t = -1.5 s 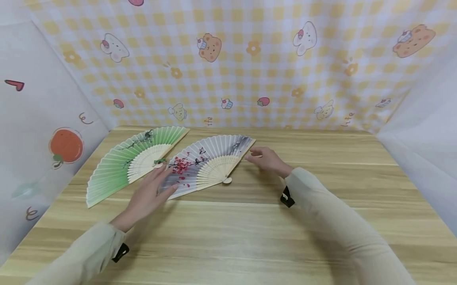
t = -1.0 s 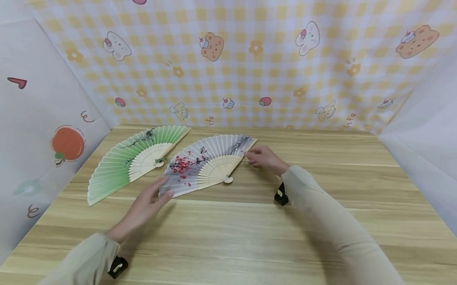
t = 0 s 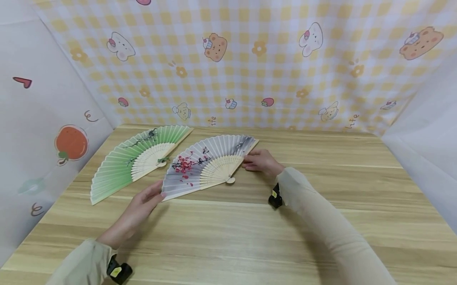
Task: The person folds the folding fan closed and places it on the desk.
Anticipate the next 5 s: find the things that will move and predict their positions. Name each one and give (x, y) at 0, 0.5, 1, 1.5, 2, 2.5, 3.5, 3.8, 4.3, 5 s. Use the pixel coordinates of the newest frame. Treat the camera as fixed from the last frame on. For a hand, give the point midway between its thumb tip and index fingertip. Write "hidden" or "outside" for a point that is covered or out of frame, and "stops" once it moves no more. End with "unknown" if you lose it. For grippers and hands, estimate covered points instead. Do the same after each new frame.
gray and white folding fan with red blossoms: (216, 160) (215, 159) (215, 160) (217, 160) (217, 161) (218, 161) (221, 163) (223, 164) (226, 167) (230, 171)
right hand: (242, 158) (240, 160) (239, 160) (240, 161) (241, 162) (242, 162) (246, 168) (248, 171) (252, 178) (256, 185)

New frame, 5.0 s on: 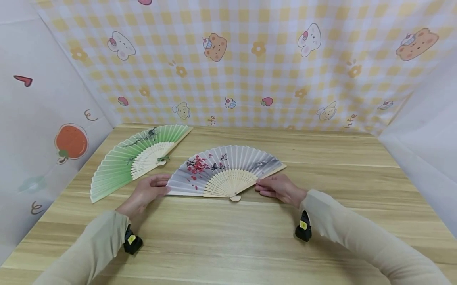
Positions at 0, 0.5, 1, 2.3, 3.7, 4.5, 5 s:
right hand: (255, 184) (256, 186) (259, 189) (272, 157) (272, 160) stops

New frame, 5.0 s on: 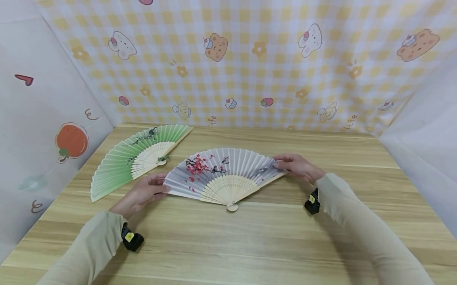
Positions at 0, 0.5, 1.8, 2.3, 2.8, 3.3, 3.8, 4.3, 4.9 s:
gray and white folding fan with red blossoms: (228, 175) (229, 175) (230, 172) (233, 169) (233, 164) (235, 160) (237, 157) (244, 149) (245, 144)
left hand: (166, 183) (166, 182) (167, 179) (170, 176) (167, 170) (167, 165) (170, 158) (177, 155) (180, 149)
right hand: (273, 162) (274, 164) (280, 164) (287, 161) (290, 159) (293, 154) (293, 152) (301, 145) (303, 144)

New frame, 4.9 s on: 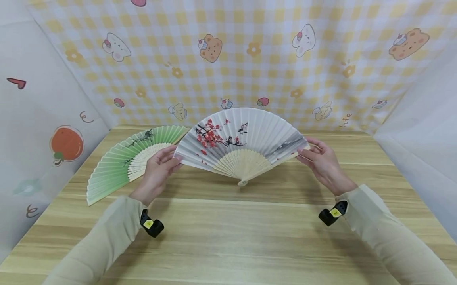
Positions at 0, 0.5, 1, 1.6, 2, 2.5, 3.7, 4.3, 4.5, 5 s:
gray and white folding fan with red blossoms: (242, 145) (242, 140) (243, 137) (244, 137) (245, 138) (244, 139) (242, 153) (242, 161) (241, 164) (242, 169)
left hand: (177, 152) (174, 147) (173, 145) (173, 146) (174, 145) (175, 145) (180, 146) (186, 146) (187, 147) (194, 148)
right hand: (299, 144) (302, 141) (307, 138) (308, 139) (308, 139) (306, 135) (296, 137) (290, 139) (287, 140) (283, 142)

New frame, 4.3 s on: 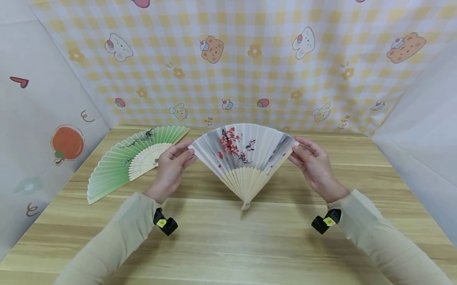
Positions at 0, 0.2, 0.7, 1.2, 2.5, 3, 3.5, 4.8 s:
gray and white folding fan with red blossoms: (245, 162) (244, 165) (245, 170) (246, 176) (249, 183) (249, 186) stops
left hand: (190, 145) (191, 146) (198, 147) (204, 149) (217, 151) (222, 152) (226, 152) (233, 151)
right hand: (293, 142) (290, 143) (286, 144) (282, 147) (276, 151) (274, 153) (272, 154) (264, 153)

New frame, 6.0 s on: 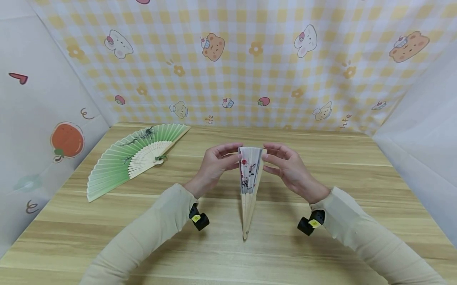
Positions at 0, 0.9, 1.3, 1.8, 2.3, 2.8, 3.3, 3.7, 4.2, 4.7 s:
gray and white folding fan with red blossoms: (248, 188) (250, 187) (249, 187) (250, 187) (249, 187) (246, 188) (245, 189) (246, 189) (251, 189) (261, 183)
left hand: (239, 150) (242, 150) (243, 149) (244, 150) (244, 150) (244, 150) (244, 150) (245, 151) (248, 151) (258, 145)

